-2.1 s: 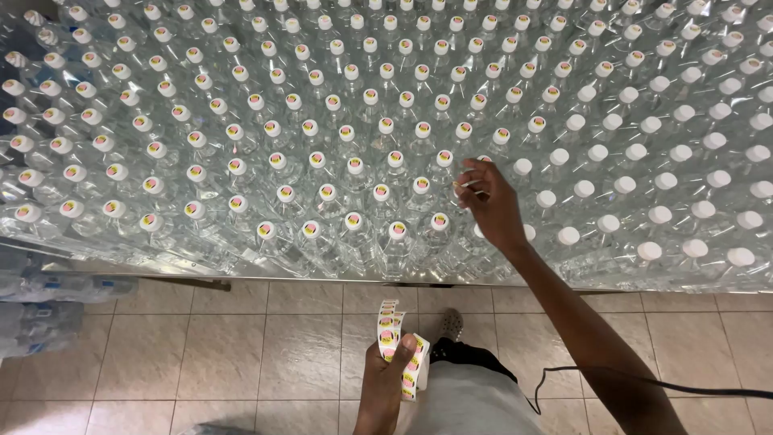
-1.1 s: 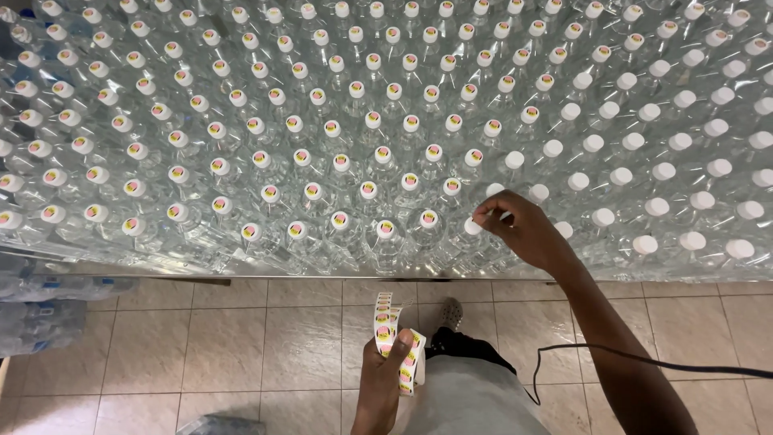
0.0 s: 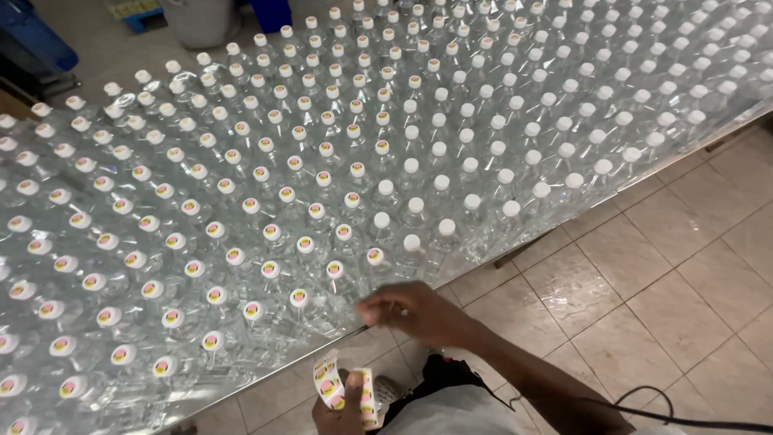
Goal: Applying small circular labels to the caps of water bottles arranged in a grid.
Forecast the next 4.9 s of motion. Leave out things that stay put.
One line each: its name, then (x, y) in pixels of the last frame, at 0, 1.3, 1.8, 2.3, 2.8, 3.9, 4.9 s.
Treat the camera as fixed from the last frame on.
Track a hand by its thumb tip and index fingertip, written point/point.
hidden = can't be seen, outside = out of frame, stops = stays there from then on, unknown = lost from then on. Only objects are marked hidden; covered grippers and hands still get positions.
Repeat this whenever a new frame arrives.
strip of round pink and yellow labels: (335, 384) (456, 338) (495, 305) (488, 299) (460, 296) (415, 321) (375, 360)
left hand: (358, 374)/(361, 390) (496, 320)/(481, 342) (528, 287)/(524, 286) (532, 278)/(522, 299) (497, 280)/(494, 285) (451, 298)/(452, 322) (409, 339)/(400, 373)
right hand: (373, 320)/(359, 309) (512, 321)/(492, 296) (541, 278)/(526, 255) (542, 280)/(517, 251) (510, 273)/(496, 246) (456, 270)/(442, 243) (407, 230)/(403, 203)

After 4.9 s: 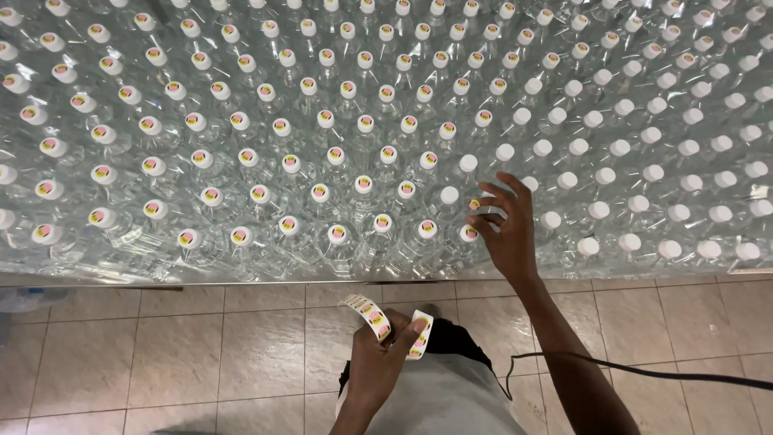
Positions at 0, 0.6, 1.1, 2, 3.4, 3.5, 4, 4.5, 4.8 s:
strip of round pink and yellow labels: (380, 324) (382, 316) (388, 309) (393, 305) (402, 305) (401, 312) (422, 312) (495, 309) (528, 308)
left hand: (421, 321)/(398, 348) (423, 310)/(409, 334) (429, 305)/(417, 326) (433, 302)/(422, 319) (447, 316)/(439, 290) (443, 316)/(449, 302) (471, 321)/(452, 327) (541, 316)/(535, 304) (572, 309)/(556, 314)
right hand: (470, 216)/(481, 188) (454, 190)/(448, 175) (474, 163)/(477, 142) (497, 182)/(498, 187) (456, 312)/(448, 302) (454, 319)/(448, 309) (493, 326)/(491, 322) (556, 321)/(565, 288) (601, 313)/(596, 295)

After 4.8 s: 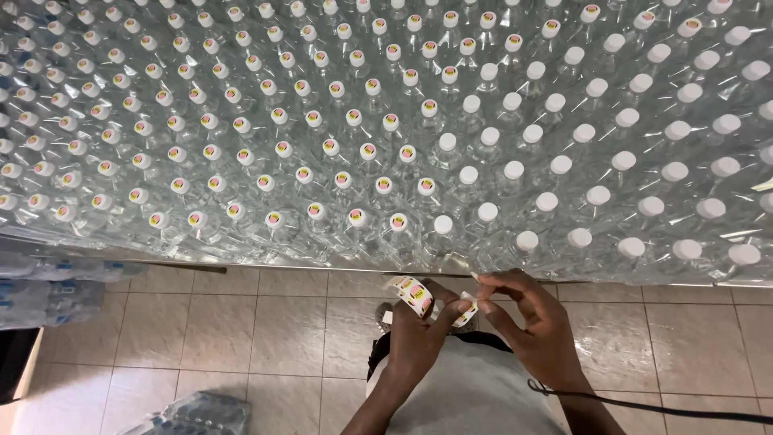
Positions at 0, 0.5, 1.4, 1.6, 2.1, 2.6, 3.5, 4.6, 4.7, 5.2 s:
strip of round pink and yellow labels: (417, 295) (478, 289) (461, 287) (452, 287) (421, 277) (384, 284) (354, 294) (368, 276) (367, 278) (376, 273)
left hand: (466, 300)/(457, 305) (533, 301)/(520, 275) (525, 299)/(510, 277) (505, 291)/(508, 283) (471, 291)/(470, 287) (436, 290)/(414, 304) (399, 301)/(377, 317) (413, 277)/(394, 295) (412, 278)/(395, 295) (421, 276)/(401, 292)
right hand: (485, 304)/(482, 285) (548, 304)/(553, 260) (539, 296)/(543, 255) (520, 291)/(535, 250) (482, 286)/(488, 254) (463, 238)/(475, 210) (440, 207)/(444, 188) (472, 159)/(471, 138) (476, 156)/(481, 135) (489, 208)/(484, 189)

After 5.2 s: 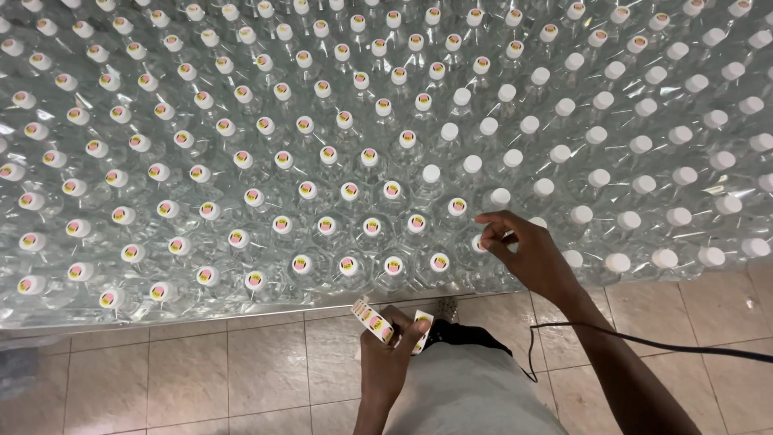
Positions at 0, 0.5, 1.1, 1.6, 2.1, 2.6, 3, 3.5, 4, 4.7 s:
strip of round pink and yellow labels: (378, 323) (380, 322) (366, 330) (361, 331) (361, 330) (379, 339) (440, 337) (497, 338) (564, 324) (600, 333)
left hand: (426, 320)/(407, 340) (429, 320)/(410, 339) (414, 322)/(398, 343) (408, 322)/(390, 342) (418, 341)/(391, 351) (429, 336)/(428, 340) (498, 336)/(475, 352) (546, 329)/(538, 325) (633, 330)/(605, 324) (655, 331)/(632, 342)
right hand: (485, 241)/(476, 221) (468, 217)/(465, 203) (433, 169)/(432, 171) (436, 179)/(430, 178) (420, 338)/(411, 331) (441, 344)/(434, 330) (507, 349)/(502, 331) (571, 336)/(578, 316) (637, 332)/(638, 286) (684, 338)/(704, 292)

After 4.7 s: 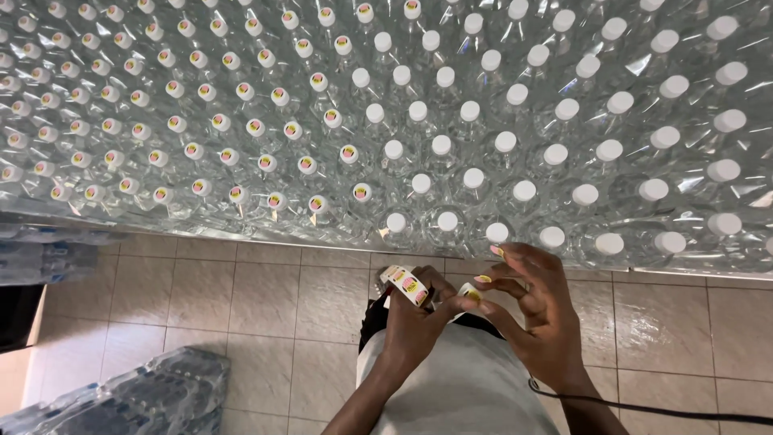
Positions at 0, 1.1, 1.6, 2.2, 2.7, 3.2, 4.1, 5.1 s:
strip of round pink and yellow labels: (411, 286) (357, 274) (323, 266) (315, 262) (304, 268) (316, 260) (311, 255) (308, 260)
left hand: (477, 297)/(455, 305) (398, 274)/(377, 292) (357, 265)/(346, 284) (347, 262)/(336, 279) (333, 274)/(321, 285) (347, 261)/(337, 273) (341, 251)/(339, 269) (339, 255)/(335, 269)
right hand: (487, 305)/(508, 259) (493, 224)/(493, 188) (390, 220)/(402, 181) (380, 218)/(387, 188) (418, 182)/(435, 153) (410, 176)/(419, 151) (398, 151)/(393, 124) (379, 112)/(372, 73)

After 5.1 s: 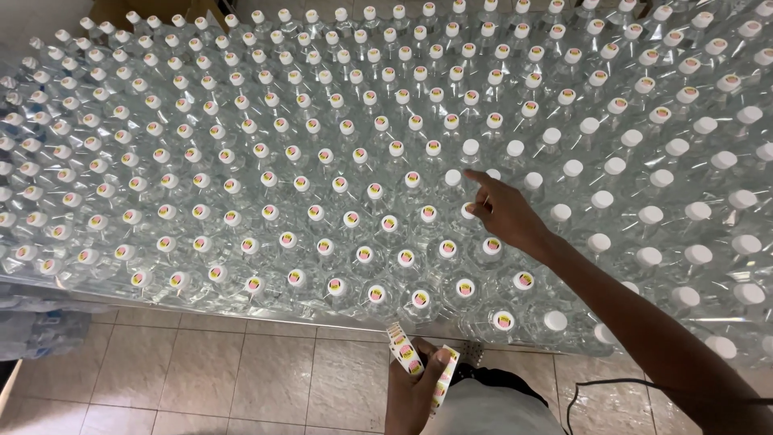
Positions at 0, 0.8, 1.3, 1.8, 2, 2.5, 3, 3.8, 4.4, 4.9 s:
strip of round pink and yellow labels: (409, 356) (398, 340) (386, 347) (384, 350) (381, 351) (357, 341) (366, 345) (381, 347) (388, 347) (387, 340)
left hand: (444, 351)/(436, 366) (442, 339)/(443, 329) (441, 344)/(432, 349) (434, 352)/(436, 335) (431, 348)/(434, 344) (396, 330)/(396, 329) (408, 336)/(410, 335) (441, 348)/(422, 357) (442, 346)/(435, 344) (444, 334)/(429, 342)
right hand: (472, 209)/(465, 174) (454, 340)/(446, 325) (452, 346)/(449, 342) (450, 354)/(449, 326) (445, 352)/(445, 324) outside/(403, 417) (453, 363)/(460, 313) (445, 363)/(454, 307) (454, 345)/(459, 307) (449, 343)/(441, 282)

